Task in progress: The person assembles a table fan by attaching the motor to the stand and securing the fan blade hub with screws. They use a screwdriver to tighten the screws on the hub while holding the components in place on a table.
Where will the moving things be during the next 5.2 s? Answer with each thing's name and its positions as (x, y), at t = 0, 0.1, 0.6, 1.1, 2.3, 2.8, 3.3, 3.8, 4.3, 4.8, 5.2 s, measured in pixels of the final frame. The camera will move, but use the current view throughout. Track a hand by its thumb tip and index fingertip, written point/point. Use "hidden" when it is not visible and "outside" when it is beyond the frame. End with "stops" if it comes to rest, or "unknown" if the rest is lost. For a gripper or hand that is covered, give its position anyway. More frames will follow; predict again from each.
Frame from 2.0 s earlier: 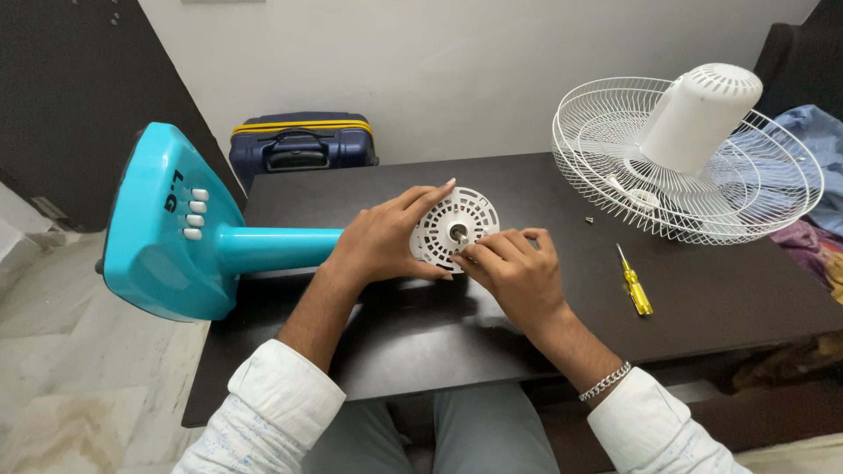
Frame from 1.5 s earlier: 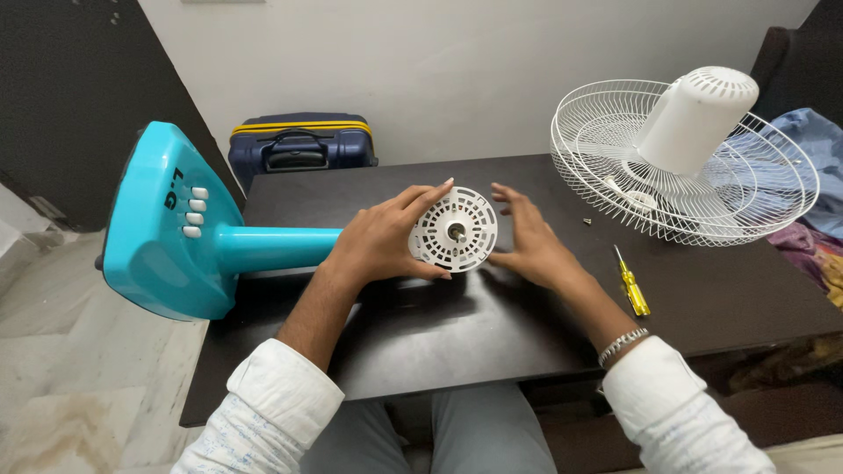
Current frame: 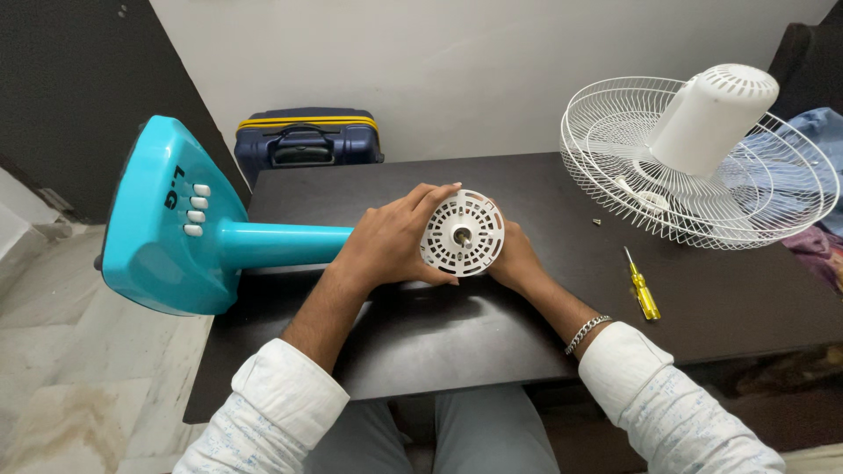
small metal screw: (597, 221) (597, 221) (597, 221) (597, 221) (597, 221) (598, 222) (560, 231) (525, 240) (507, 254) (499, 262) (513, 237)
small metal screw: (597, 221) (597, 221) (597, 221) (597, 221) (597, 221) (598, 222) hidden hidden hidden (525, 239) hidden
right hand: (463, 247)/(470, 219) (464, 247)/(472, 217) (461, 243)/(470, 202) (462, 244)/(471, 206) (501, 252)/(504, 203) (598, 224)/(595, 211) (552, 235)/(534, 235) (535, 248)/(533, 232) (512, 261)/(511, 250) (506, 272)/(500, 258) (518, 242)/(519, 228)

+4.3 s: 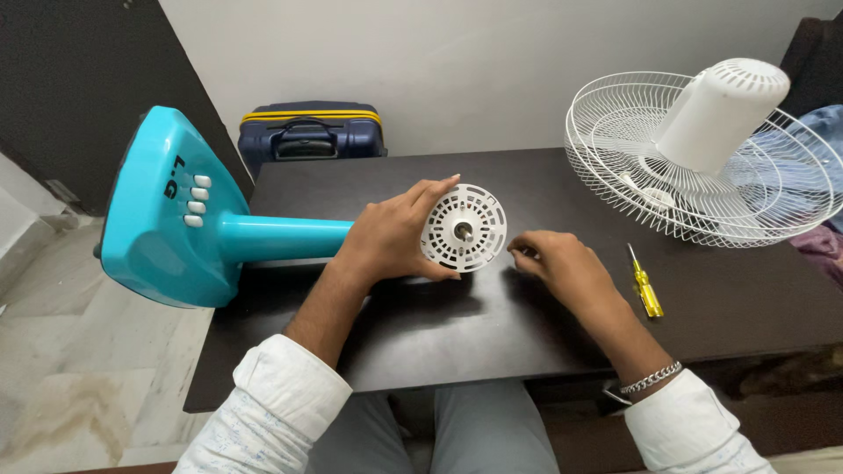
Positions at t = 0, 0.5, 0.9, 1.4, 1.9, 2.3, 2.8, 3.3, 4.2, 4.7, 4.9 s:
small metal screw: (511, 250) (502, 259) (518, 233) (489, 238) (478, 241) (478, 237) (487, 231) stops
right hand: (516, 257)/(515, 246) (510, 268)/(503, 254) (522, 238)/(524, 224) (494, 241)/(499, 233) (487, 245)/(488, 235) (483, 244)/(484, 234) (492, 243)/(491, 234) stops

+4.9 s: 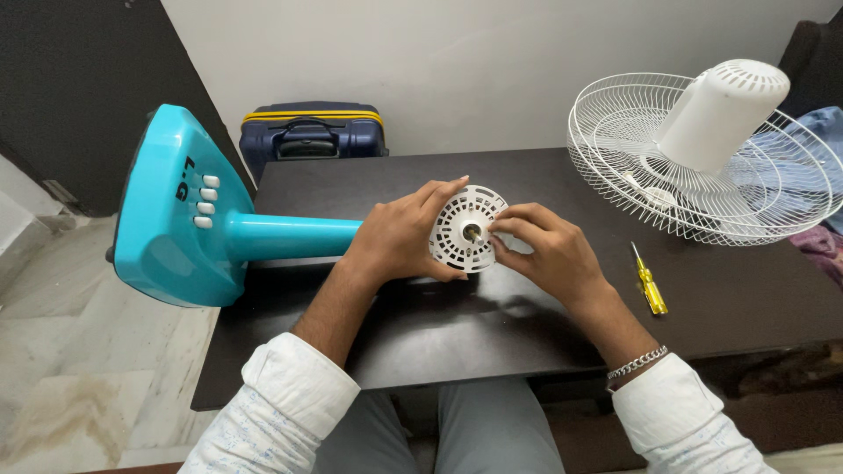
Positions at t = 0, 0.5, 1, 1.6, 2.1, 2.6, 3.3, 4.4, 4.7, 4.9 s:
small metal screw: hidden hidden hidden hidden (534, 234) (533, 235) (534, 223) (443, 236) stops
right hand: (492, 241)/(498, 228) (492, 241)/(494, 227) (491, 241)/(495, 228) (492, 238)/(499, 224) (546, 234)/(548, 223) (536, 240)/(540, 232) (534, 230)/(536, 219) (443, 247)/(454, 243) stops

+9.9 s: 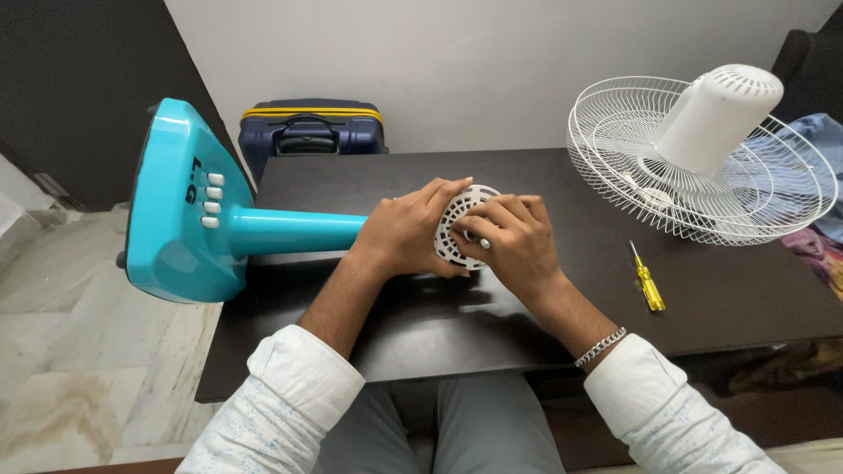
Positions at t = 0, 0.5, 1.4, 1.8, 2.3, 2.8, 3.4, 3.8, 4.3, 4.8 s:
yellow screwdriver: (647, 280) (647, 280) (647, 280) (647, 280) (647, 280) (647, 280) (641, 282) (627, 275) (580, 236) (527, 239)
right hand: (451, 235)/(464, 226) (451, 234)/(467, 226) (454, 238)/(461, 225) (456, 237)/(461, 223) (453, 240)/(463, 227) (450, 266)/(464, 217) (617, 293)/(627, 270) (632, 287)/(641, 275) (567, 238)/(574, 224) (503, 236)/(519, 226)

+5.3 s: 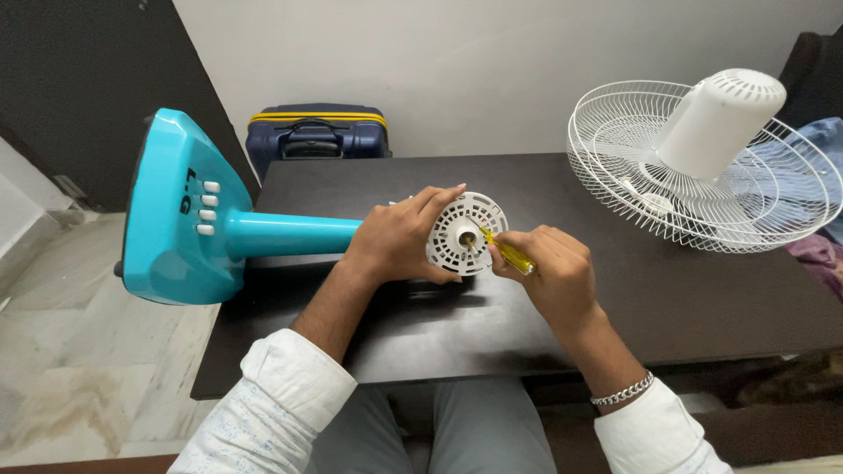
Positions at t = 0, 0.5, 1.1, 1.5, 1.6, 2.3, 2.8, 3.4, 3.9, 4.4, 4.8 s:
yellow screwdriver: (510, 252) (483, 235) (482, 235) (483, 235) (482, 236) (477, 243) (474, 251) (483, 250) (485, 250) (486, 248) (489, 245)
right hand: (486, 248)/(500, 240) (466, 242)/(463, 232) (467, 243)/(453, 233) (467, 254)/(459, 241) (465, 255)/(457, 240) (464, 259)/(454, 254) (461, 271)/(447, 269) (468, 258)/(458, 242) (467, 262)/(453, 240) (473, 258)/(463, 240) (480, 245)/(477, 227)

